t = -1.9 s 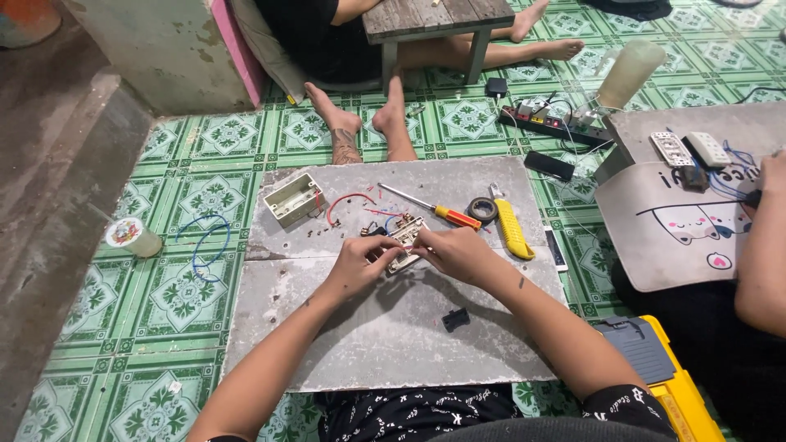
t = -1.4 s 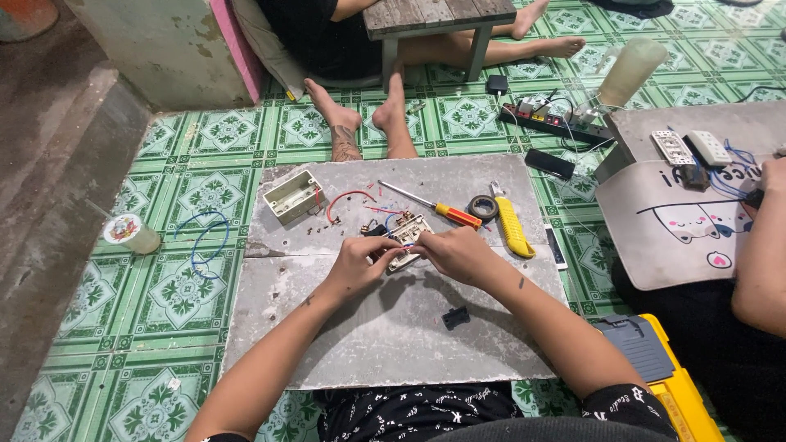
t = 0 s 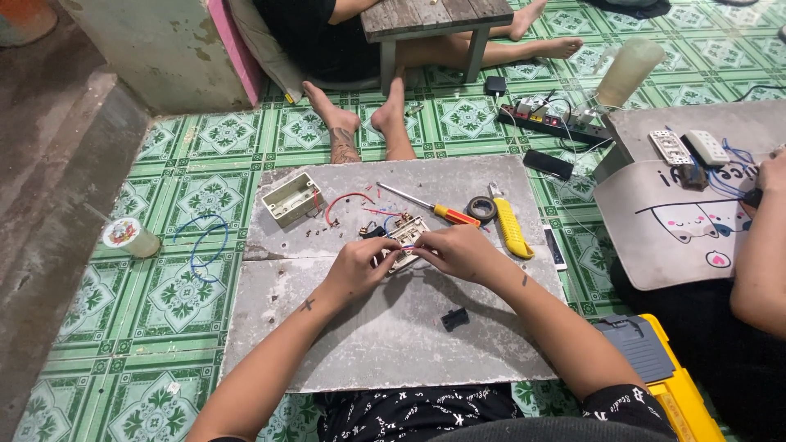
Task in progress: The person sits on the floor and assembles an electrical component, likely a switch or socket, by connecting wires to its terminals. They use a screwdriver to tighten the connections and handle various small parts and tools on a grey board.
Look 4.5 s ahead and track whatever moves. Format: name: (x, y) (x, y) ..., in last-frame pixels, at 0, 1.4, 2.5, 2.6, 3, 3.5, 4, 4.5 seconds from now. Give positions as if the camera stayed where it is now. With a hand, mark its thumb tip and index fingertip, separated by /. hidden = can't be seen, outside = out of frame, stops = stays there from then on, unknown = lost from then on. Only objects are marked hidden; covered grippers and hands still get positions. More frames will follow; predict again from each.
left hand: (399, 252)/(403, 247) (403, 262)/(398, 246) (394, 263)/(398, 251) (395, 262)/(398, 251) (393, 263)/(396, 253) (388, 259)/(396, 250) (380, 249)/(391, 238) (389, 256)/(393, 245)
right hand: (419, 252)/(420, 250) (431, 227)/(422, 238) (423, 225)/(419, 233) (423, 226)/(419, 231) (422, 227)/(417, 233) (423, 228)/(419, 233) (417, 238)/(418, 244) (415, 246)/(415, 249)

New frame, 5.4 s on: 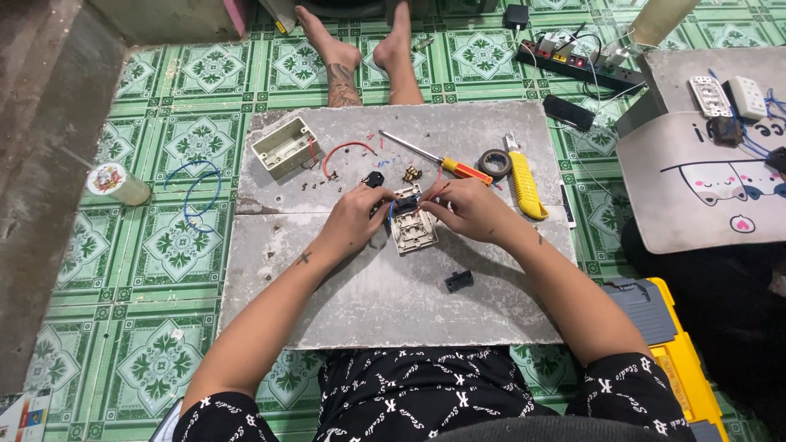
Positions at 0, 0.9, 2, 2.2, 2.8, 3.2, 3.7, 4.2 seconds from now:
black plastic socket module: (459, 281) (459, 281) (459, 281) (459, 281) (458, 281) (443, 263) (425, 225) (422, 229)
left hand: (389, 205)/(396, 199) (392, 216)/(396, 204) (399, 226)/(399, 216) (398, 228)/(397, 218) (402, 231)/(400, 213) stops
right hand: (423, 203)/(420, 204) (439, 176)/(436, 155) (446, 196)/(440, 182) (444, 194)/(441, 184) (455, 286)/(458, 262) (447, 274)/(443, 262) (423, 236)/(420, 220) (419, 227)/(423, 224)

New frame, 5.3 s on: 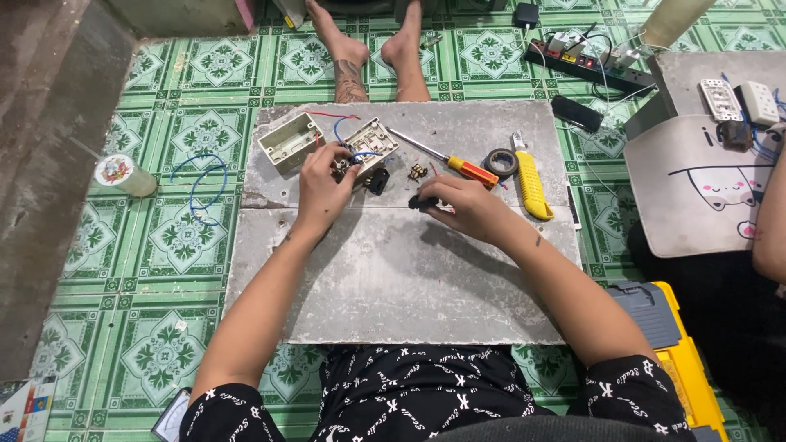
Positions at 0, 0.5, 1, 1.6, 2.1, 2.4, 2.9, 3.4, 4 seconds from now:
black plastic socket module: (422, 201) (409, 223) (411, 228) (405, 220) (404, 220) (405, 218) (405, 211) (404, 204) (403, 202)
left hand: (358, 169)/(350, 158) (363, 171)/(356, 161) (411, 221)/(397, 211) (405, 230)/(405, 212) (403, 229)/(406, 210) (404, 226)/(409, 205) (404, 220)/(409, 200) (402, 213)/(410, 193) (402, 211)/(410, 188)
right hand: (427, 208)/(419, 197) (420, 231)/(407, 216) (428, 201)/(427, 183) (424, 183)/(415, 173) (426, 194)/(418, 182) (427, 194)/(418, 184) (425, 190)/(418, 182) (431, 189)/(425, 182) (431, 189)/(423, 187)

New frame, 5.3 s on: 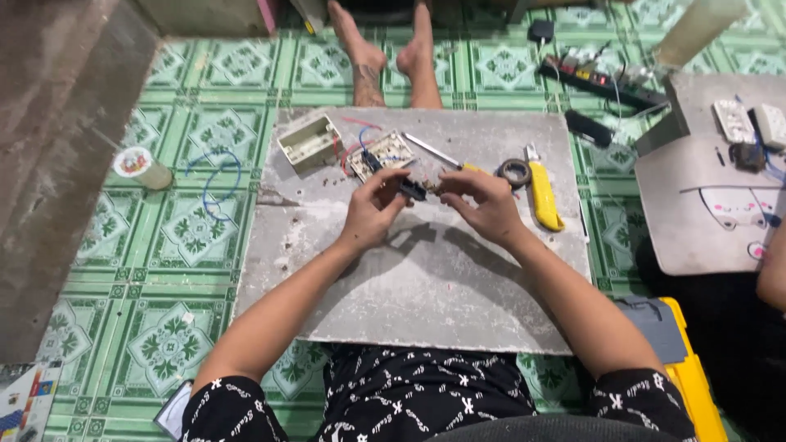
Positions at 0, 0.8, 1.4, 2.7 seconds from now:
black plastic socket module: (410, 189) (422, 203) (424, 208) (412, 194)
left hand: (407, 197)/(410, 174) (420, 208)/(421, 187) (421, 212)/(423, 190) (413, 200)/(410, 185)
right hand: (443, 194)/(439, 176) (437, 200)/(438, 193) (430, 205)/(428, 201) (450, 180)/(435, 168)

